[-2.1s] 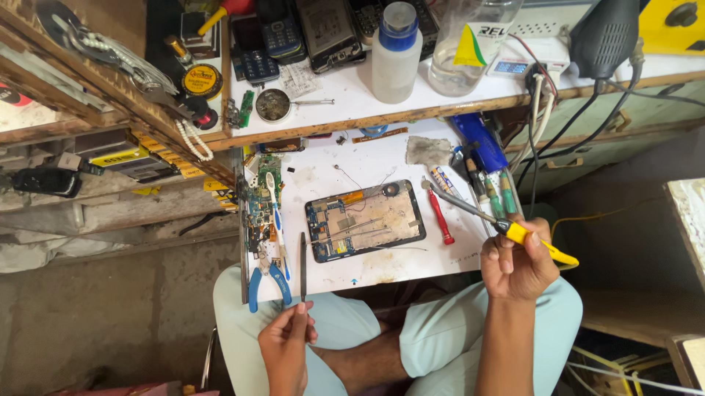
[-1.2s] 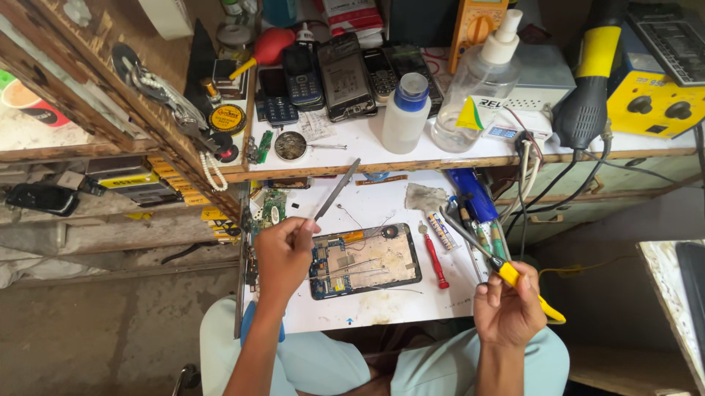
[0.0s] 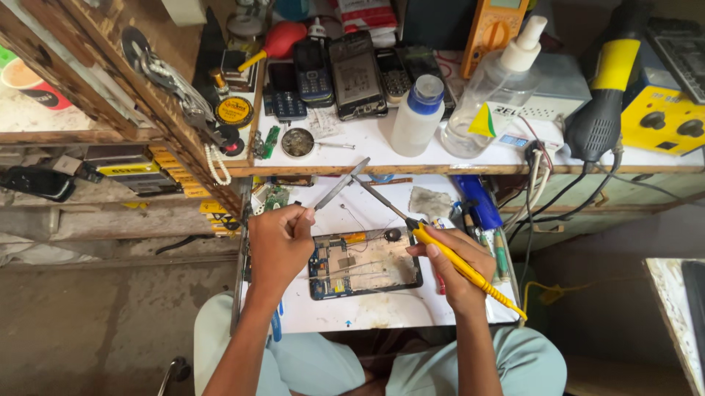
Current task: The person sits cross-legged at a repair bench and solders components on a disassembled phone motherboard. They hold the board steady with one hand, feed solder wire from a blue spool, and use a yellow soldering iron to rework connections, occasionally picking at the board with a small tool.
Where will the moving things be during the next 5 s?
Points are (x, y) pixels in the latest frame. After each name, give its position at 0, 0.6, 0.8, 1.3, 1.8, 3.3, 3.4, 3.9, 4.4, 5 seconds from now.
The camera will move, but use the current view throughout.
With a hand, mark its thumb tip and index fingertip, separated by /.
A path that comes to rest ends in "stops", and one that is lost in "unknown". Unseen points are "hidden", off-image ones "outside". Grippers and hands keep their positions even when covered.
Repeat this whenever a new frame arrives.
yellow soldering iron: (424, 236) (414, 241) (419, 236) (416, 237) (409, 240) (424, 232) (420, 234) (412, 241) stops
right hand: (430, 246)/(428, 228) (421, 251)/(416, 231) (424, 246)/(422, 226) (420, 248)/(416, 231) (417, 250)/(412, 232) (431, 241)/(427, 225) (427, 244)/(423, 227) (417, 252)/(413, 235) (414, 255)/(408, 239) (413, 253)/(407, 236)

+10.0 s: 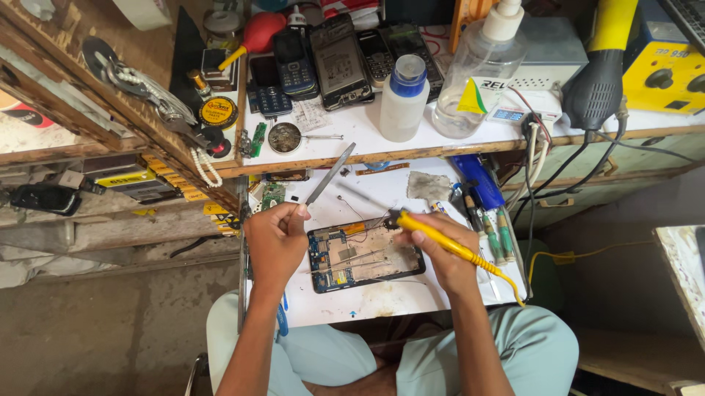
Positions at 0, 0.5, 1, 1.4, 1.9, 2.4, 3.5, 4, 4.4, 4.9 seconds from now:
yellow soldering iron: (409, 222) (416, 214) (423, 209) (414, 220) (415, 215) (418, 215) (414, 220) (408, 225) (417, 213) (461, 219)
right hand: (415, 233)/(410, 214) (421, 227)/(418, 209) (432, 222)/(426, 204) (421, 233)/(416, 215) (423, 227)/(418, 208) (425, 226)/(420, 210) (420, 231)/(414, 213) (416, 239)/(408, 220) (425, 225)/(419, 207) (482, 223)/(465, 207)

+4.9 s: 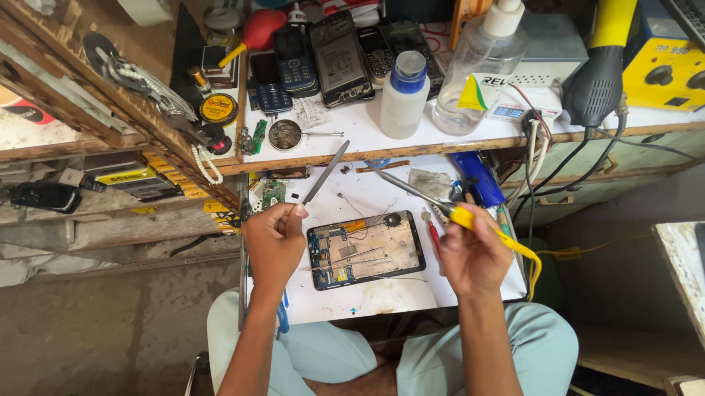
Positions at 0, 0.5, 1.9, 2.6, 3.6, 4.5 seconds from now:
yellow soldering iron: (460, 217) (494, 223) (407, 217) (411, 213) (416, 213) (405, 220)
right hand: (481, 221)/(464, 204) (513, 218)/(498, 222) (410, 230)/(408, 210) (417, 225)/(412, 207) (424, 223)/(419, 204) (411, 231)/(406, 213)

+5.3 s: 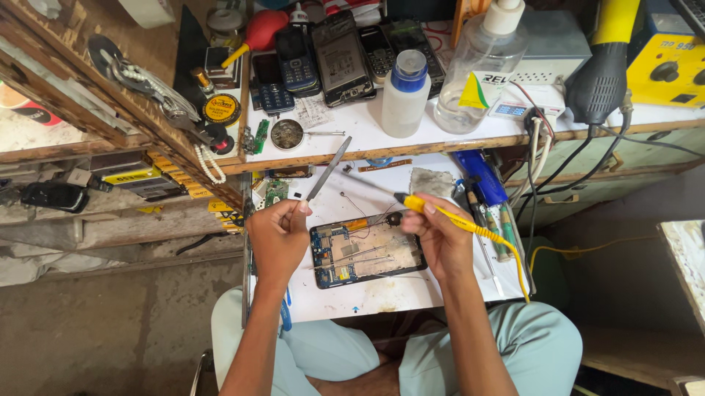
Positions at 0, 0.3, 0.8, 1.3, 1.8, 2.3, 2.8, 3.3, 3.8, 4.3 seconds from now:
yellow soldering iron: (415, 202) (423, 198) (409, 216) (477, 219) (501, 225) (514, 222) (515, 226) stops
flat metal file: (327, 171) (328, 170) (329, 169) (326, 170) (327, 169) (290, 221) (301, 252) (300, 246) stops
left hand: (305, 204)/(307, 213) (304, 205)/(308, 213) (305, 203)/(309, 213) (303, 203)/(309, 212) (305, 202)/(309, 212) (276, 261)/(282, 266) (296, 285)/(296, 296) (295, 272)/(292, 265) (301, 266)/(295, 275) (297, 268)/(291, 278)
right hand: (431, 207)/(420, 194) (432, 210)/(426, 190) (415, 226)/(406, 208) (496, 215)/(481, 216) (509, 216)/(494, 220) (530, 216)/(508, 215) (532, 218)/(510, 218) (527, 219)/(505, 221) (529, 218)/(509, 227) (529, 220)/(511, 232)

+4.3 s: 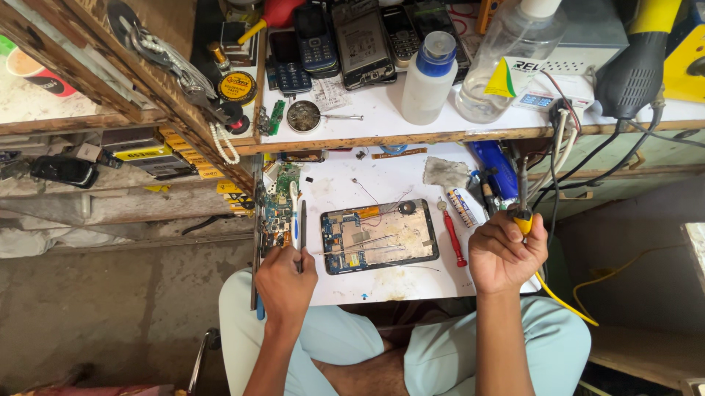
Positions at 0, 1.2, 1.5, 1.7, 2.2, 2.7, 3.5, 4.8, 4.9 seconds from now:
yellow soldering iron: (523, 221) (553, 231) (564, 236) (563, 237) (547, 234) (498, 230) (478, 232) stops
blue solder wire spool: (393, 148) (393, 148) (393, 148) (392, 153) (381, 172) (337, 195) (330, 184) (341, 196) (341, 196)
left hand: (304, 253)/(298, 262) (373, 172)/(359, 151) (398, 162)/(383, 148) (403, 153)/(391, 139) (386, 188)/(368, 160) (342, 212)/(321, 177) (347, 200)/(316, 164) (365, 213)/(330, 174) (365, 213)/(330, 174)
right hand: (543, 215)/(524, 226) (572, 229)/(551, 223) (584, 235)/(565, 228) (581, 236)/(561, 229) (569, 235)/(549, 235) (521, 240)/(505, 219) (502, 241)/(481, 223) (502, 230)/(480, 220) (501, 230)/(479, 220)

